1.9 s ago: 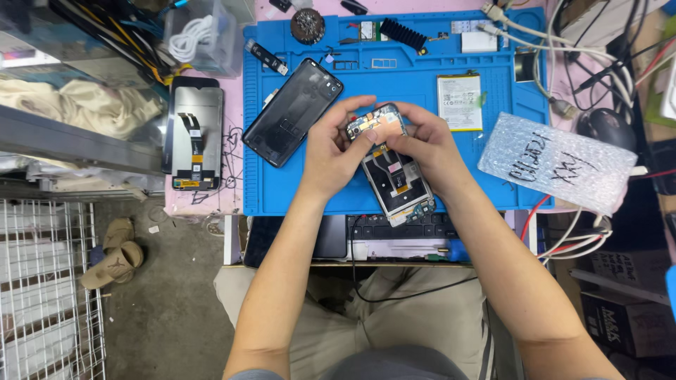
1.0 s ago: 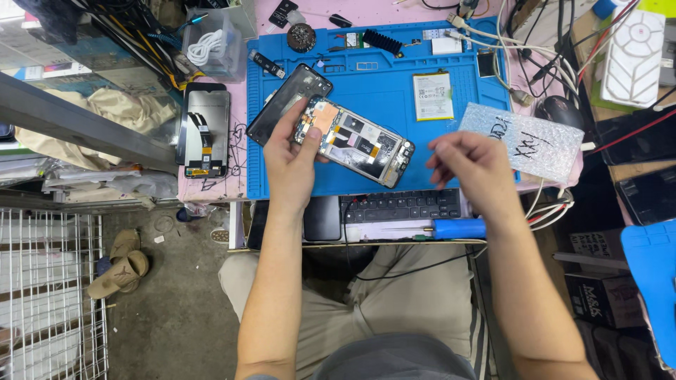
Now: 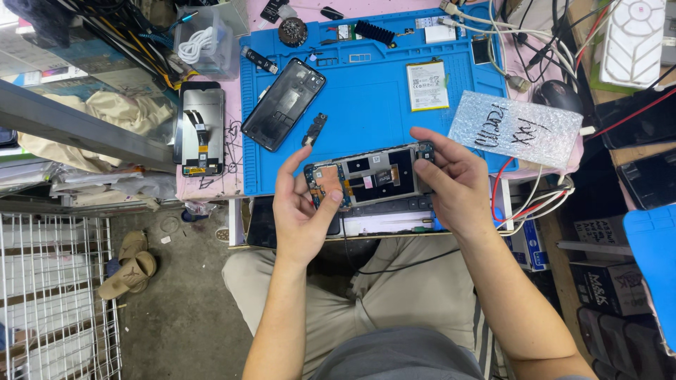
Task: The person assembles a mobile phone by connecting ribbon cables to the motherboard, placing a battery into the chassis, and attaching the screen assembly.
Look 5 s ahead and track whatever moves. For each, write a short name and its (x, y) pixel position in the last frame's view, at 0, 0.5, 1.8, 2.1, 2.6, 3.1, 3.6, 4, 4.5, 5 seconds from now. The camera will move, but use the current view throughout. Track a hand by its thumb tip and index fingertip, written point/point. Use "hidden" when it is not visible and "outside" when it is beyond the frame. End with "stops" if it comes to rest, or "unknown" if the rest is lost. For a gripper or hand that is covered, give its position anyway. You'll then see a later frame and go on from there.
opened phone chassis with exposed motherboard: (371, 177) (378, 188) (376, 198) (368, 178) (363, 198) (379, 233) (380, 232) (386, 235) (386, 237) (390, 241)
left hand: (339, 191)/(308, 148) (351, 210)/(326, 160) (346, 181)/(356, 173) (342, 184)/(322, 128) (340, 205)/(332, 135) (365, 230)/(378, 167) (374, 200)/(380, 174) (383, 198)/(385, 182) (382, 204)/(384, 188) (386, 214)/(387, 196)
right hand: (418, 165)/(415, 130) (425, 160)/(420, 148) (426, 177)/(426, 166) (427, 174)/(432, 166) (413, 209)/(419, 196) (405, 211)/(403, 188) (404, 223)/(404, 199) (405, 218)/(405, 200) (399, 219)/(401, 207) (399, 223)/(403, 217)

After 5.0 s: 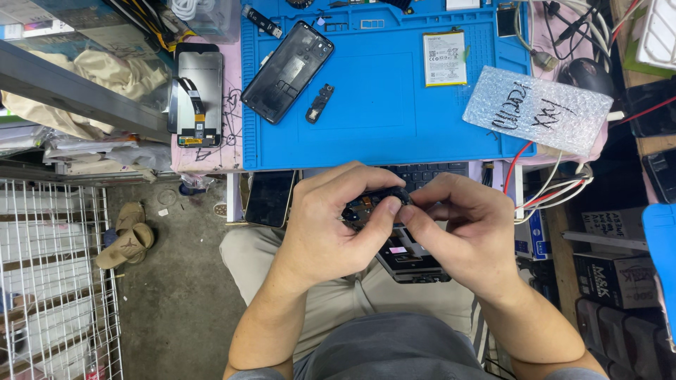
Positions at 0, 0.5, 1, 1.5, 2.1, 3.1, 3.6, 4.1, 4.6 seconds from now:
opened phone chassis with exposed motherboard: (395, 232) (390, 233) (389, 228) (392, 203) (389, 202) (404, 222) (400, 242) (399, 232) (406, 225)
left hand: (392, 203)/(394, 183) (388, 209)/(388, 190) (388, 206)/(387, 193) (383, 189)/(377, 142) (386, 211)/(369, 160) (403, 242)/(383, 193) (385, 245)/(373, 187) (394, 241)/(380, 185) (399, 239)/(385, 187)
right hand: (405, 212)/(410, 206) (401, 217)/(409, 210) (402, 214)/(407, 205) (422, 161)/(419, 151) (404, 207)/(418, 194) (443, 239)/(456, 215) (423, 255)/(448, 248) (424, 239)/(442, 228) (429, 225)/(449, 208)

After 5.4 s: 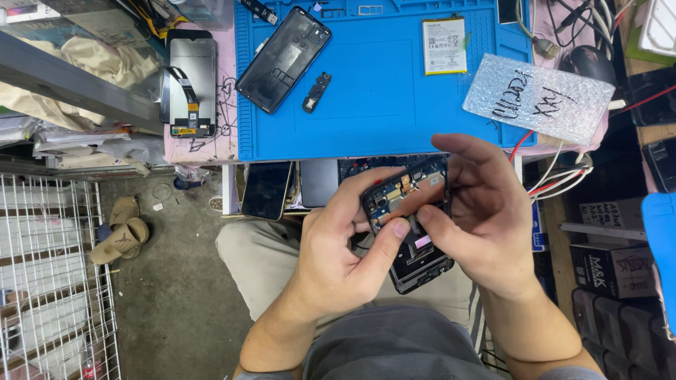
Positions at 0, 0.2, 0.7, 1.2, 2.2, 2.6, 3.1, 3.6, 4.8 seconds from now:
opened phone chassis with exposed motherboard: (413, 223) (407, 218) (402, 216) (406, 215) (409, 218) (406, 201) (389, 140) (375, 63) (371, 63)
screen assembly with orange ribbon cables: (192, 85) (192, 85) (192, 85) (192, 85) (192, 85) (192, 85) (192, 85) (181, 62) (390, 74)
left hand: (403, 221)/(394, 166) (395, 214)/(386, 164) (391, 208)/(383, 154) (394, 212)/(384, 155) (398, 215)/(382, 152) (398, 192)/(384, 142) (362, 125)/(342, 94) (198, 89)/(149, 74) (369, 107)/(355, 72)
right hand: (423, 212)/(439, 138) (416, 209)/(432, 137) (420, 207)/(432, 132) (416, 203)/(432, 134) (421, 210)/(435, 143) (416, 183)/(422, 134) (389, 119)/(387, 86) (377, 37)/(374, 11) (373, 37)/(369, 14)

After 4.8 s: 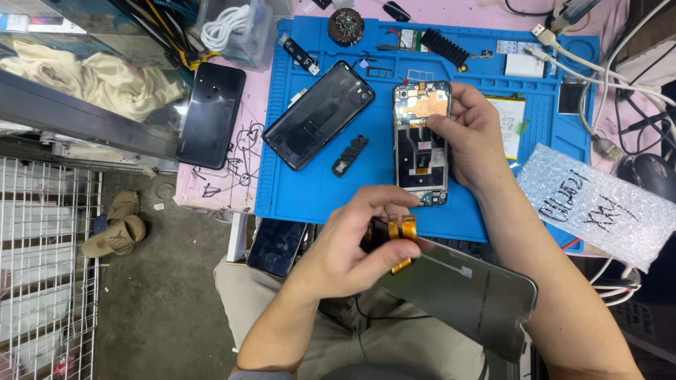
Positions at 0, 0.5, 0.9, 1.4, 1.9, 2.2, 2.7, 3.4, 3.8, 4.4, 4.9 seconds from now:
opened phone chassis with exposed motherboard: (421, 144) (422, 144) (416, 145) (409, 146) (404, 151) (405, 156) (407, 163) (406, 166) (403, 173) (384, 158) (389, 161)
screen assembly with orange ribbon cables: (456, 288) (456, 279) (455, 281) (393, 239) (412, 243) (437, 249) (439, 251) (431, 245) (423, 255) (429, 241) (450, 242)
left hand: (414, 247)/(407, 199) (442, 266)/(416, 215) (439, 263)/(416, 205) (381, 217)/(352, 172) (406, 213)/(392, 162) (420, 222)/(397, 167) (426, 226)/(392, 173) (423, 219)/(390, 178) (408, 208)/(395, 165) (378, 183)/(374, 166) (394, 186)/(383, 179)
right hand: (430, 119)/(433, 90) (431, 120)/(433, 93) (425, 123)/(442, 81) (404, 147)/(425, 108) (412, 160)/(419, 142) (409, 169)/(420, 148) (413, 182)/(413, 155) (399, 184)/(406, 156) (407, 175)/(417, 158) (410, 189)/(403, 162) (409, 167)/(407, 159)

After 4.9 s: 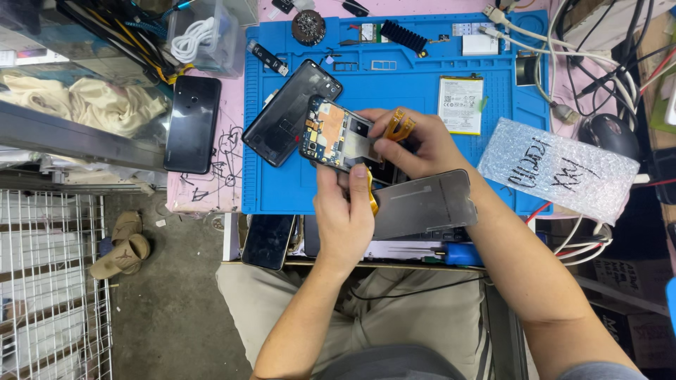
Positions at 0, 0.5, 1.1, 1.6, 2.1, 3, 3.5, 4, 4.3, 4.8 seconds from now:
screen assembly with orange ribbon cables: (414, 207) (416, 209) (400, 216) (399, 218) (419, 190) (415, 188) (431, 191) (433, 200) (433, 199) (443, 199)
left hand: (363, 165)/(354, 160) (363, 175)/(355, 166) (357, 175)/(349, 166) (386, 205)/(346, 200) (424, 185)/(376, 186) (409, 168)/(392, 160) (429, 177)/(416, 155) (427, 187)/(418, 163) (430, 184)/(419, 162) (439, 195)/(428, 170)
right hand: (379, 145)/(376, 138) (397, 145)/(374, 138) (386, 166)/(368, 155) (383, 161)/(368, 150) (383, 159)/(367, 146) (384, 159)/(369, 148) (395, 154)/(377, 151) (398, 153)/(380, 149) (398, 152)/(382, 148) (408, 146)/(385, 148)

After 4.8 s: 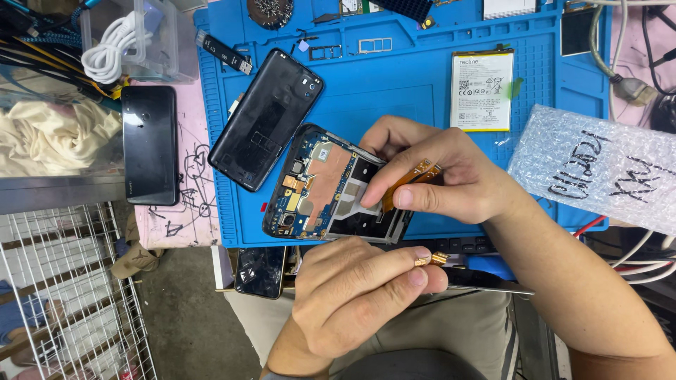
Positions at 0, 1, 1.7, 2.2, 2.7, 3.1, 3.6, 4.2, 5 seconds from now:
opened phone chassis with exposed motherboard: (339, 189) (340, 192) (329, 167) (329, 160) (342, 132) (345, 117) (354, 139) (350, 148) (352, 159)
screen assembly with orange ribbon cables: (452, 279) (449, 297) (206, 223) (217, 204) (208, 202) (196, 223) stops
left hand: (444, 289)/(424, 270) (438, 296)/(412, 282) (111, 236)/(108, 252) (137, 197)/(136, 204) (117, 215)/(112, 201) (293, 178)/(259, 127) (337, 157)/(320, 102) (328, 162)/(315, 113) (328, 162)/(315, 109)
right hand: (400, 205)/(371, 198) (396, 213)/(368, 201) (385, 208)/(361, 180) (378, 210)/(357, 171) (393, 159)/(364, 142) (385, 148)/(369, 102) (392, 145)/(371, 70) (378, 139)/(363, 108) (372, 143)/(360, 120)

